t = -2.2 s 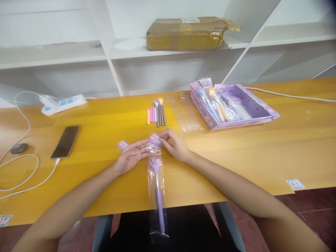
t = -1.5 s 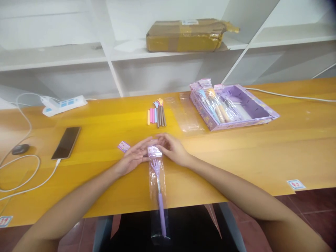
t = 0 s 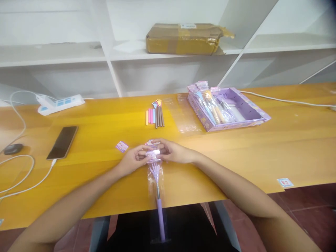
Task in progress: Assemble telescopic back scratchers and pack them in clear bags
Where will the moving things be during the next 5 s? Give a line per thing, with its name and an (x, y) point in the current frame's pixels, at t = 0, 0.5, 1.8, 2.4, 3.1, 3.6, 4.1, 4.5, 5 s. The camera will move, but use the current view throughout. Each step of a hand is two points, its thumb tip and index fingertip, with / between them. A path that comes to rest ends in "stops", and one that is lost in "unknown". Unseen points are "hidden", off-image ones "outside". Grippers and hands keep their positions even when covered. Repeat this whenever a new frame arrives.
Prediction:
purple back scratcher in clear bag: (158, 197) (161, 198) (222, 105) (226, 106) stops
telescopic rod with yellow claw: (161, 113) (161, 113) (161, 113) (161, 113) (163, 109) (177, 116) (177, 135) (173, 138) (173, 141)
yellow handle: (147, 118) (147, 118) (147, 118) (147, 118) (145, 119) (142, 134) (138, 147) (139, 150) (139, 152)
left hand: (152, 158)/(152, 151) (156, 168)/(157, 151) (156, 166)/(161, 159) (150, 152)/(153, 154) (147, 118)/(143, 116) (143, 135)/(144, 134) (138, 149)/(142, 145) (141, 152)/(145, 147) (140, 153)/(145, 148)
right hand: (156, 159)/(151, 145) (156, 209)/(160, 202) (221, 101)/(226, 98) (160, 106)/(167, 112) (160, 108)/(162, 114) (174, 109)/(170, 118) (181, 128)/(175, 134) (177, 131)/(172, 137) (177, 135)/(168, 141)

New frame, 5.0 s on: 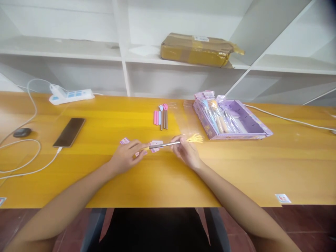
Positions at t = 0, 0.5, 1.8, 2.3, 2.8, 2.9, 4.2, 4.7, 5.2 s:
telescopic rod with yellow claw: (176, 143) (168, 139) (160, 152) (159, 153) (183, 155) (187, 158) (169, 177) (166, 175) (166, 176)
yellow handle: (142, 150) (140, 148) (143, 154) hidden hidden hidden (149, 178) (147, 176) (147, 177)
left hand: (144, 151)/(149, 147) (143, 148)/(149, 144) (149, 156)/(150, 153) (143, 155)/(142, 153) unknown
right hand: (181, 138)/(172, 142) (187, 130)/(178, 128) (167, 155)/(162, 149) (168, 155)/(163, 151) (254, 156)/(245, 155) (257, 159)/(248, 159) (176, 175)/(173, 173) (173, 174)/(170, 171) (172, 173)/(170, 176)

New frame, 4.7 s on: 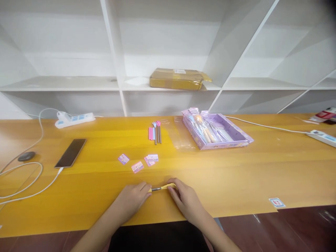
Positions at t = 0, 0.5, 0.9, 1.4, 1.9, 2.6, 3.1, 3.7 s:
telescopic rod with yellow claw: (163, 188) (162, 188) (162, 188) (180, 186) (177, 182) (179, 179) (165, 189) (165, 191)
yellow handle: (145, 191) (145, 192) (144, 190) (93, 183) (100, 184) (108, 184) (145, 194) (145, 192)
left hand: (149, 193)/(149, 193) (150, 192)/(146, 195) (147, 190)/(145, 194) (101, 182)/(97, 187) (108, 183)/(99, 189) (112, 185)/(112, 183) (145, 194)/(146, 195) (140, 194)/(141, 198)
right hand: (170, 186)/(167, 184) (169, 186)/(168, 189) (169, 185)/(168, 191) (240, 186)/(236, 187) (237, 180)/(233, 178) (234, 173)/(229, 173) (172, 188)/(169, 182) (171, 186)/(167, 186)

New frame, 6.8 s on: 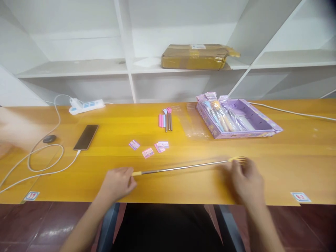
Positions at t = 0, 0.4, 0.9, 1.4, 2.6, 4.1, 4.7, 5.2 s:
telescopic rod with yellow claw: (193, 166) (172, 176) (172, 174) (169, 167) (160, 152) (158, 146) (212, 150) (168, 173)
yellow handle: (133, 174) (153, 181) (152, 179) (152, 175) (146, 169) (150, 165) hidden hidden
clear plastic bag: (188, 122) (188, 122) (188, 122) (188, 122) (187, 122) (131, 157) (125, 157) (123, 156)
left hand: (130, 177)/(129, 179) (149, 184)/(149, 185) (148, 181)/(148, 184) (149, 177)/(149, 182) (144, 172)/(150, 166) (154, 172)/(156, 177) (136, 164)/(139, 165) (133, 162)/(136, 164)
right hand: (223, 162)/(225, 161) (176, 183)/(181, 169) (179, 181)/(180, 166) (179, 181)/(179, 185) (185, 128)/(189, 127) (170, 159)/(166, 155) (205, 161)/(194, 160) (182, 180)/(177, 176)

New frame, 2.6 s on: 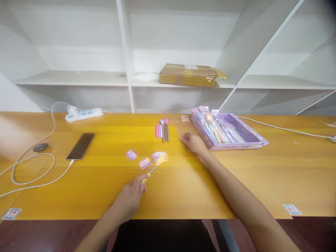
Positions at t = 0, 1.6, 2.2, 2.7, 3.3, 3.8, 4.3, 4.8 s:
telescopic rod with yellow claw: (158, 163) (156, 157) (209, 162) (166, 185) (172, 186) (163, 186) (163, 188) (159, 189)
yellow handle: (143, 181) (148, 176) hidden hidden hidden hidden hidden (180, 198)
clear plastic bag: (183, 133) (129, 168) (123, 167) (121, 166) (123, 167) (124, 167) (127, 168) (131, 169)
left hand: (141, 184)/(147, 178) (152, 184)/(154, 189) (134, 175)/(136, 177) (131, 173)/(133, 176) (133, 173)/(134, 175) (134, 174)/(134, 176) (133, 174)/(133, 176) (149, 187)/(147, 184)
right hand: (182, 139)/(185, 138) (168, 170)/(164, 166) (202, 173)/(192, 172) (181, 193)/(175, 188) (184, 193)/(179, 189) (177, 193)/(173, 188) (178, 194)/(174, 188) (173, 196)/(172, 178)

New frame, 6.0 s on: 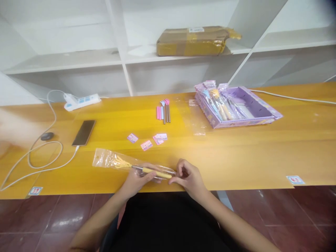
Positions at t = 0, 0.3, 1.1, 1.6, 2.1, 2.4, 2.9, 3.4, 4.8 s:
telescopic rod with yellow claw: (128, 165) (128, 159) (139, 154) (144, 150) (147, 152) (151, 151) (158, 155) (156, 154) (165, 164)
yellow handle: (157, 174) (154, 171) (157, 173) (158, 175) (159, 176) (159, 176) (158, 184) (157, 184) (163, 195)
clear plastic bag: (133, 165) (135, 162) (141, 156) (145, 153) (147, 154) (152, 154) (158, 161) (156, 163) (162, 177)
left hand: (156, 172)/(158, 171) (154, 167)/(155, 165) (162, 178)/(161, 176) (165, 187)/(164, 176) (163, 182)/(163, 177) (159, 182)/(158, 180) (156, 190)/(156, 187) (155, 188)/(154, 185) (168, 143)/(166, 136)
right hand: (168, 181)/(182, 176) (169, 192)/(171, 168) (165, 185)/(163, 179) (163, 179)/(166, 167) (164, 178)/(169, 181) (167, 179)/(167, 184) (174, 166)/(171, 169) (163, 140)/(164, 136) (166, 132)/(168, 131)

